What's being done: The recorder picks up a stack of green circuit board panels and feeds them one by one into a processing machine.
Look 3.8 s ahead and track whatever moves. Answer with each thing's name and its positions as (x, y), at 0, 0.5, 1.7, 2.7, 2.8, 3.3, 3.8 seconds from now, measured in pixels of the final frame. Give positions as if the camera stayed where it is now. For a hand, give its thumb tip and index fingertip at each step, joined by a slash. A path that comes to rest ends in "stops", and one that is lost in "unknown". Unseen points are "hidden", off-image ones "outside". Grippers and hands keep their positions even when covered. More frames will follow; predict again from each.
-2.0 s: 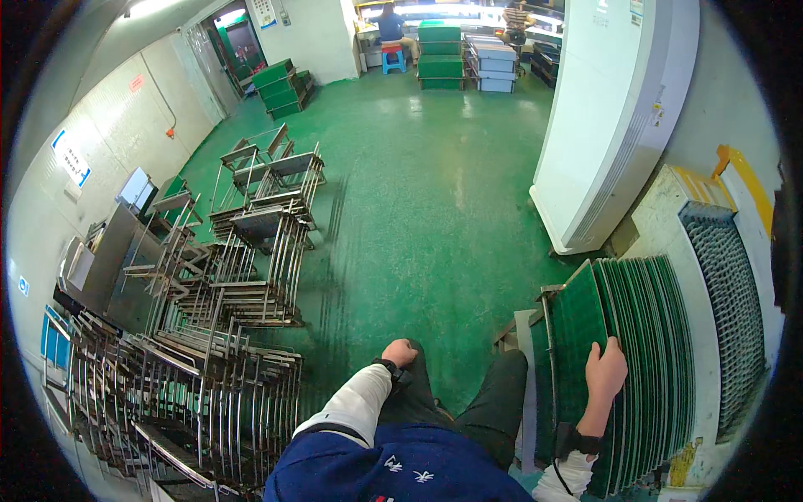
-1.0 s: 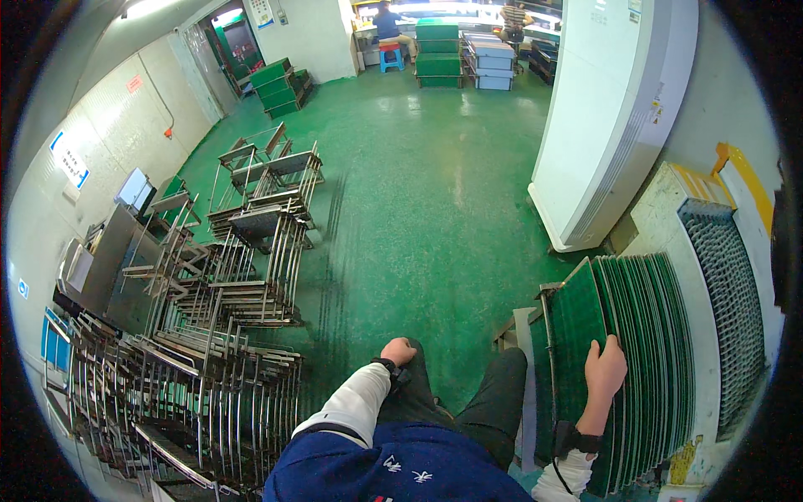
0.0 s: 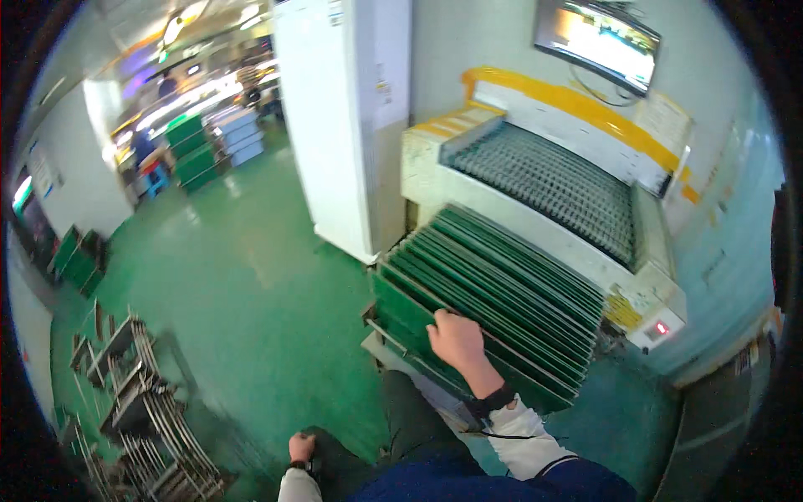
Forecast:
green circuit board panel: (445, 351) (463, 353) (455, 351) (450, 343) (460, 355) (486, 311) (557, 177)
left hand: (313, 436)/(309, 440) (317, 432)/(311, 437) (337, 438)/(320, 420) (330, 420)/(323, 412) (340, 423)/(336, 414) (330, 434)/(335, 422) (335, 435)/(331, 429)
right hand: (432, 329)/(444, 325) (443, 332)/(454, 329) (451, 337)/(457, 332) (444, 334)/(450, 330) (458, 342)/(464, 336) (494, 267)/(507, 255) (626, 205)/(622, 198)

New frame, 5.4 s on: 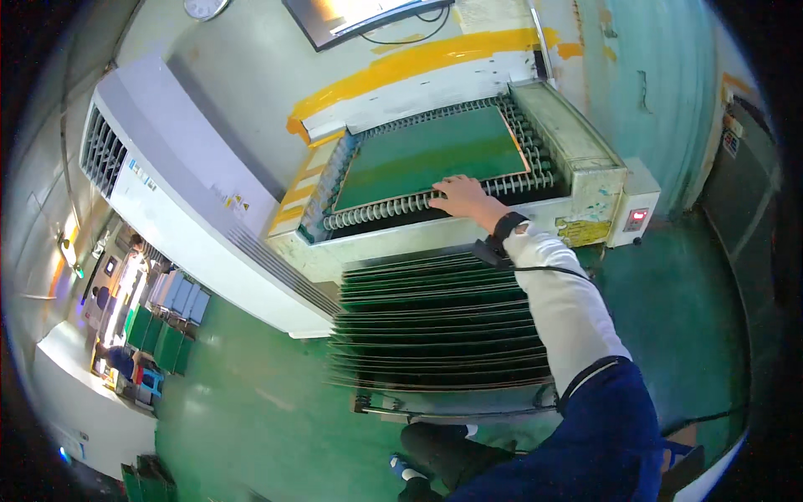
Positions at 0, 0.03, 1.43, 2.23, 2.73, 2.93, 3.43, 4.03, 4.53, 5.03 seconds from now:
green circuit board panel: (429, 157) (430, 157) (593, 148) stops
left hand: (414, 491)/(413, 489) (413, 491)/(413, 489) outside/(402, 499) outside/(401, 498) stops
right hand: (435, 204)/(438, 188) (437, 204)/(439, 190) (636, 237)/(625, 244) stops

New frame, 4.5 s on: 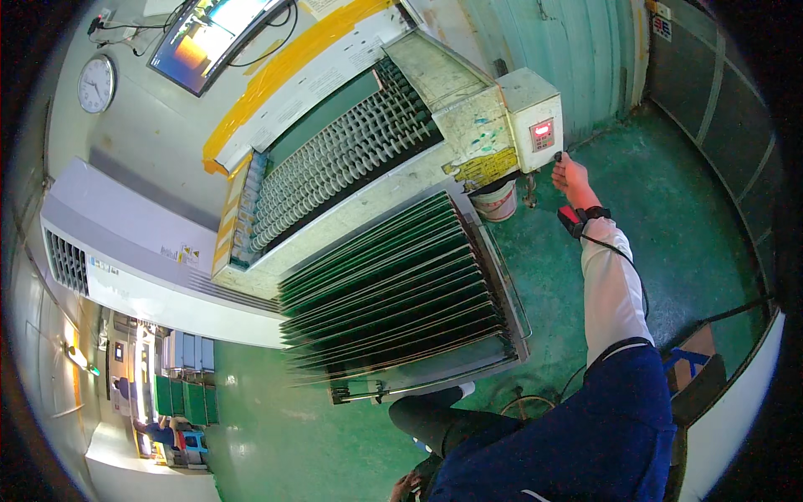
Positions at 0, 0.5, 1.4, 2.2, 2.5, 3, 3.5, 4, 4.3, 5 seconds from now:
right hand: (561, 152)/(556, 164) (561, 152)/(558, 162) (561, 152)/(560, 164) (562, 151)/(559, 163) (562, 151)/(559, 163) (562, 151)/(559, 163) (561, 151)/(561, 163) (559, 161)/(552, 175) (526, 177)/(524, 187) (377, 401)/(354, 387)

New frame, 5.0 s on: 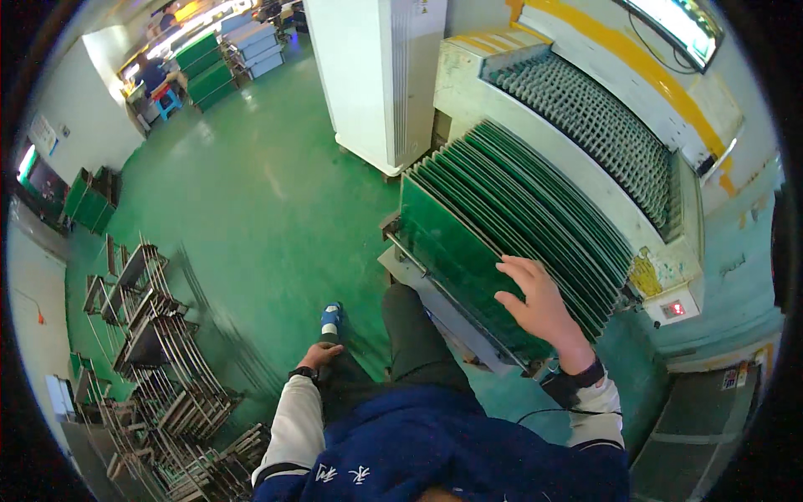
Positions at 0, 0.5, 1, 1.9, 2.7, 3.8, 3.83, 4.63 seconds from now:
green circuit board panel: (467, 267) (458, 264) (468, 260) (590, 123) (598, 125) (605, 103) stops
right hand: (503, 297)/(505, 267) (486, 288)/(489, 261) (479, 272)/(492, 269) (686, 166)/(677, 157) (624, 160)/(617, 161) (586, 138)/(599, 133) (585, 139)/(598, 133) (494, 284)/(495, 248)

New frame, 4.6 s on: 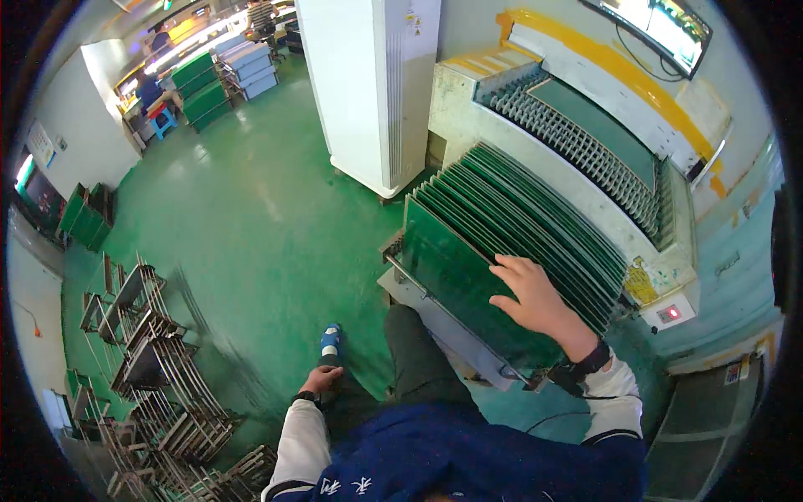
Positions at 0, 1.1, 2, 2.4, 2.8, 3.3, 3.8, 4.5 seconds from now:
green circuit board panel: (467, 289) (460, 286) (470, 284) (479, 274) (508, 249) (565, 148) (595, 162) (586, 155)
right hand: (497, 304)/(497, 270) (480, 318)/(480, 292) (483, 285)/(494, 281) (506, 256)/(522, 252) (572, 219)/(569, 214) (648, 196)/(643, 195) (616, 206)/(615, 209) (591, 196)/(586, 200)

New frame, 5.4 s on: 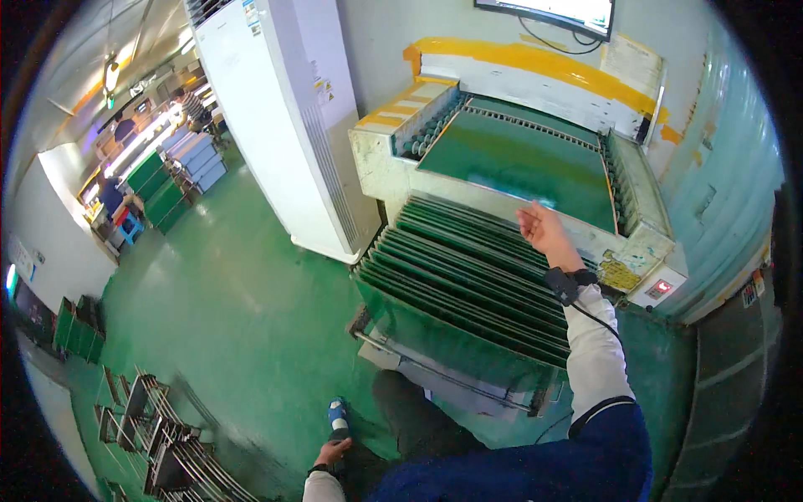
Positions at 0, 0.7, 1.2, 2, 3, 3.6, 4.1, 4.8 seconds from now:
green circuit board panel: (524, 166) (436, 207) stops
green circuit board panel: (452, 339) (439, 335) (443, 330) (433, 327) stops
right hand: (535, 203)/(524, 209) (450, 337)/(446, 322) (444, 338)/(446, 323) (450, 330)/(461, 320) stops

